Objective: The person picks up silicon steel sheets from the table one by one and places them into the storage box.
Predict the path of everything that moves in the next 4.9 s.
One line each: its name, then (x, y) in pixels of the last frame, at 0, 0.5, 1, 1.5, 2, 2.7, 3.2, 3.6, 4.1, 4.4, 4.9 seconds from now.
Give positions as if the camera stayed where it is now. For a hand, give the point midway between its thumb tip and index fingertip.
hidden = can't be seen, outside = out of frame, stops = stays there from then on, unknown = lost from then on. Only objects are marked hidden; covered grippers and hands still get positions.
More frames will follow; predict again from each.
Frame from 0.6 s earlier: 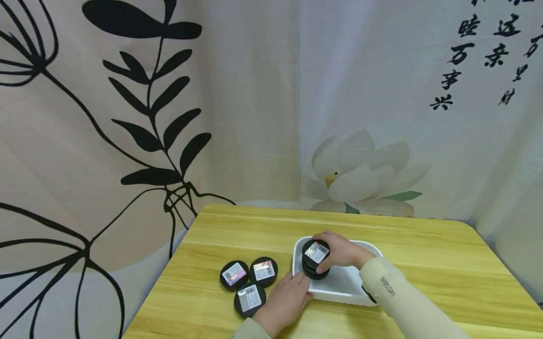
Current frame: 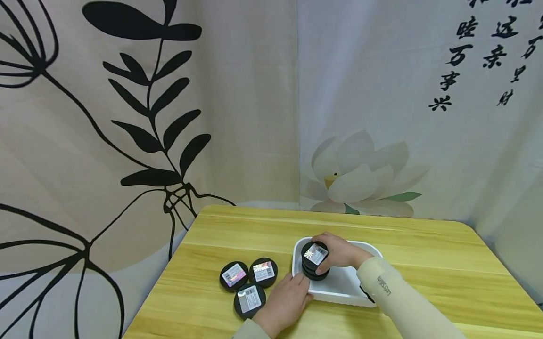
right hand: (309, 255) (309, 257) (309, 257) (314, 255) (320, 253) (328, 251) (335, 257) (339, 264) (345, 273) (349, 278) (355, 285)

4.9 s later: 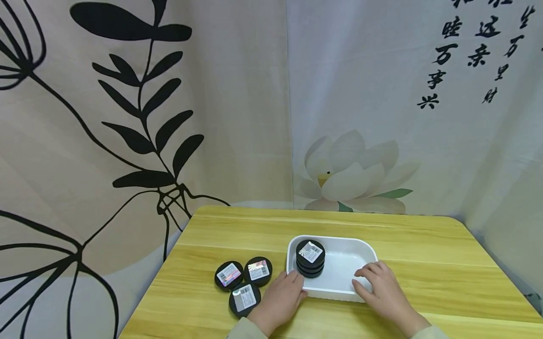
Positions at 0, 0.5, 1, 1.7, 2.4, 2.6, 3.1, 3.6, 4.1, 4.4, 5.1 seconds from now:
left hand: (298, 290) (298, 289) (298, 290) (299, 290) (299, 290) (298, 289) (298, 289) (298, 290) (297, 285) (295, 282) (283, 271)
right hand: (349, 281) (354, 285) (357, 293) (358, 297) (356, 301) stops

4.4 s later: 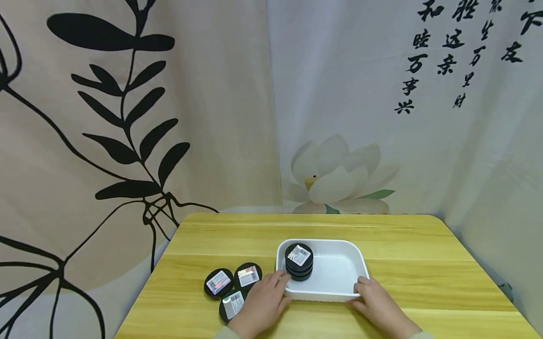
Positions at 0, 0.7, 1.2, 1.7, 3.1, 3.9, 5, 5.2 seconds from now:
left hand: (284, 285) (273, 275) (261, 274) (254, 272) (249, 275) stops

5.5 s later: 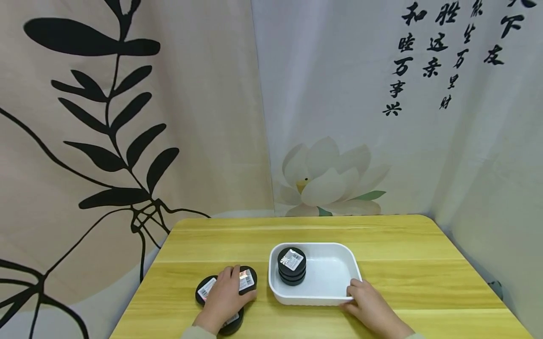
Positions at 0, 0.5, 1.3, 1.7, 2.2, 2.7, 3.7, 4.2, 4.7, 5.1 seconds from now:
black round disc with label: (243, 280) (247, 277) (252, 275) (256, 272) (256, 269) (260, 267) (269, 263) (275, 261) (284, 258) (291, 255)
left hand: (243, 278) (246, 275) (252, 272) (254, 270) (255, 268) (258, 265) (267, 261) (273, 259) (284, 255) (289, 254)

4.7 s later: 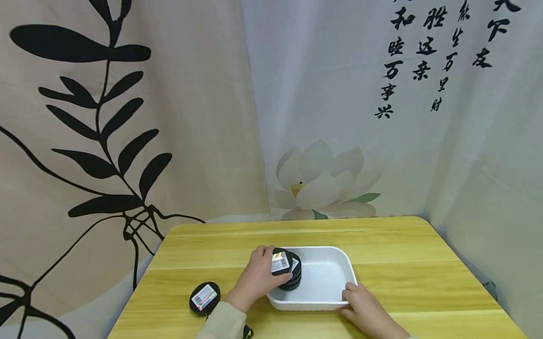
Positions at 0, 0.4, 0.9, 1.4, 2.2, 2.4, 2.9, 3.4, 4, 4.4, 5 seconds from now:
black round disc with label: (278, 263) (285, 259) (289, 260) (294, 260) (303, 261) (305, 261) (311, 264) (314, 264) (316, 265) (318, 265) (321, 267)
left hand: (278, 260) (284, 258) (289, 259) (293, 258) (302, 260) (304, 260) (310, 263) (313, 264) (315, 265) (317, 265) (319, 267)

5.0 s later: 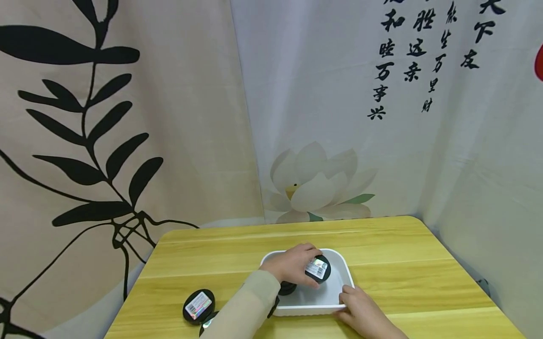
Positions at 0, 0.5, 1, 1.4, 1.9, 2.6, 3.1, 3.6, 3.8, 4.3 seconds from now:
black round disc with label: (317, 269) (318, 269) (321, 269) (323, 270) (323, 272) (325, 275) (327, 277) stops
left hand: (316, 269) (317, 271) (320, 270) (322, 271) (322, 274) (323, 278) stops

